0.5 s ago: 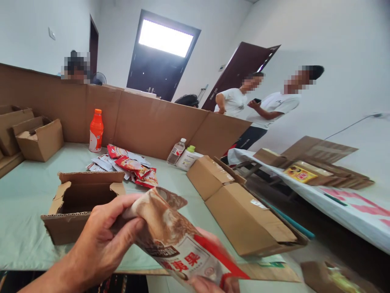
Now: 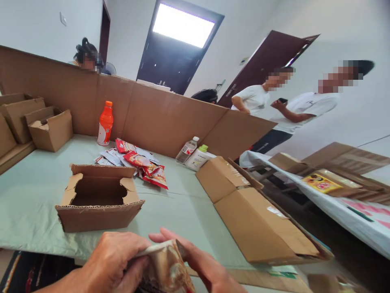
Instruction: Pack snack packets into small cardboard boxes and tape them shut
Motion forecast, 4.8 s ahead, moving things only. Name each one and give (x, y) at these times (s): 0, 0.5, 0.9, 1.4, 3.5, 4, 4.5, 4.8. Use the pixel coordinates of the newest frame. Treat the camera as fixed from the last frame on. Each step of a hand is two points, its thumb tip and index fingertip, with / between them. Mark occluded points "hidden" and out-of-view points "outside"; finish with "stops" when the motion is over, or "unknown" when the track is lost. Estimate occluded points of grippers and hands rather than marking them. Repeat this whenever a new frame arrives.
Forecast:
red and brown nut pouch: (166, 269) (133, 207) (117, 175) (91, 212) (110, 200) stops
small cardboard box: (99, 200) (99, 200) (108, 203) (104, 198) hidden hidden (111, 197) (112, 204)
white and maroon sachet: hidden hidden hidden (147, 155) (147, 155) (150, 149) (164, 136) (122, 166)
red snack packet: (139, 161) (139, 161) (139, 161) (139, 161) (155, 172) stops
left hand: (146, 256)/(155, 270) (97, 201)/(110, 188) (100, 217)/(78, 219) (75, 207)/(80, 211) unknown

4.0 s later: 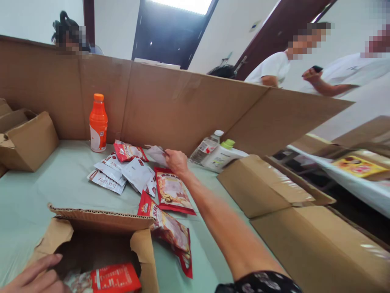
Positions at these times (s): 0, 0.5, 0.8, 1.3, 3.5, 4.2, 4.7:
small cardboard box: hidden (105, 279) (107, 291) (98, 271) (106, 282) outside (107, 275)
white and maroon sachet: (157, 155) (200, 162) (119, 256) (89, 253) (78, 289) stops
white and maroon sachet: (138, 173) (138, 173) (138, 173) (138, 173) (179, 213) (92, 243) (93, 240)
right hand: (161, 156)/(162, 155) (203, 166)/(208, 160) (142, 244)/(147, 244) (114, 246)/(117, 253) (204, 221)/(186, 224) (82, 240)/(90, 241) (104, 247)/(101, 251)

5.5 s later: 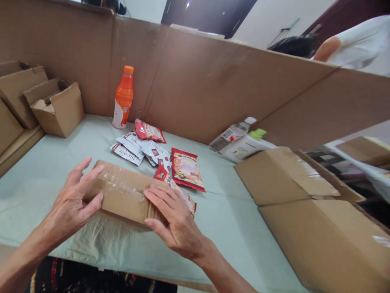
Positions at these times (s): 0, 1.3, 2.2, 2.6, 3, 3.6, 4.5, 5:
small cardboard box: (125, 194) outside (273, 168) (264, 173) stops
small cardboard box: (57, 109) (57, 109) (57, 109) (57, 109) (56, 110) (76, 148) (142, 212) (138, 220)
red snack packet: (177, 189) (177, 189) (177, 189) (167, 191) (151, 169) (156, 167) (164, 169) (151, 166)
left hand: (98, 190)/(103, 170) (189, 273)/(224, 260) unknown
right hand: (148, 214)/(141, 189) outside (269, 176)/(286, 171) (173, 207)/(176, 190) (161, 185)/(158, 171) (165, 180)/(162, 167) (174, 266)/(164, 245) (156, 176)/(156, 168)

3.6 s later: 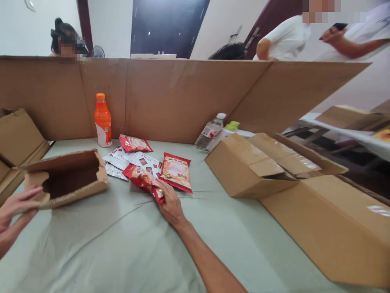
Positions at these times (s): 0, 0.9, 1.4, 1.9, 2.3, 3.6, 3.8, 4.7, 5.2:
small cardboard box: (66, 177) (133, 238) (134, 248) (133, 241) (131, 241) (138, 254) (138, 255) (140, 252) (143, 245)
white and maroon sachet: (147, 163) (147, 163) (147, 163) (147, 163) (147, 163) (177, 133) (128, 256) (120, 238) (123, 239)
white and maroon sachet: hidden hidden hidden (127, 175) (127, 175) (127, 175) (127, 175) (127, 175) (137, 162)
red snack packet: (145, 181) (137, 188) (137, 183) (272, 139) (117, 250) (127, 259) stops
right hand: (157, 194)/(152, 181) outside/(147, 273) (145, 193)/(143, 183) (216, 191)/(205, 188) (143, 239)/(142, 252) (180, 158)/(169, 158) (174, 227)/(150, 234) (143, 226)/(131, 229) (134, 174)/(137, 167)

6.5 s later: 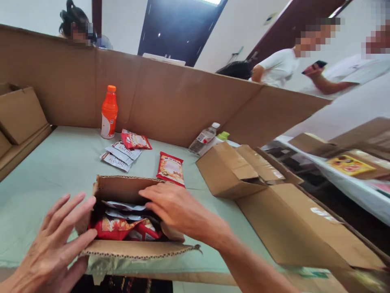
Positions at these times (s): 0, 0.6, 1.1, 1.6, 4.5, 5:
small cardboard box: (134, 218) (136, 210) (140, 208) (184, 225) (251, 201) (251, 201)
small cardboard box: (4, 145) hidden hidden hidden (121, 198) (118, 199)
red snack packet: (171, 168) (171, 168) (171, 168) (171, 168) (145, 162) (148, 163)
left hand: (78, 243)/(99, 236) (91, 232)/(100, 204) (95, 215)/(108, 206) (140, 219)/(150, 208) (73, 228)/(96, 219) (84, 219)/(91, 221)
right hand: (147, 201)/(139, 200) (156, 195)/(149, 195) (160, 261)/(148, 203) (190, 264)/(183, 223) (149, 170)/(152, 163) (150, 160)/(152, 160)

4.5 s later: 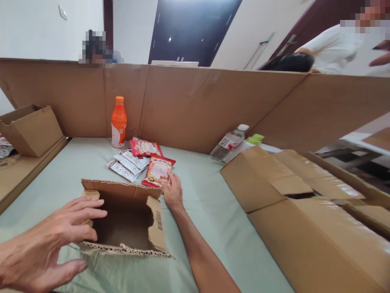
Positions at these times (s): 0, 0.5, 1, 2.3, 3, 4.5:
small cardboard box: (125, 218) (122, 221) (121, 220) (122, 235) (122, 226) hidden
white and maroon sachet: (133, 160) (133, 160) (133, 160) (133, 160) (132, 161) (162, 184)
red snack packet: (158, 172) (162, 172) hidden (126, 230) stops
left hand: (76, 248)/(97, 242) (87, 239)/(93, 242) (88, 242)/(85, 244) (97, 248)/(104, 257) (88, 258)/(107, 239) unknown
right hand: (163, 181)/(166, 173) (164, 169)/(166, 169) unknown

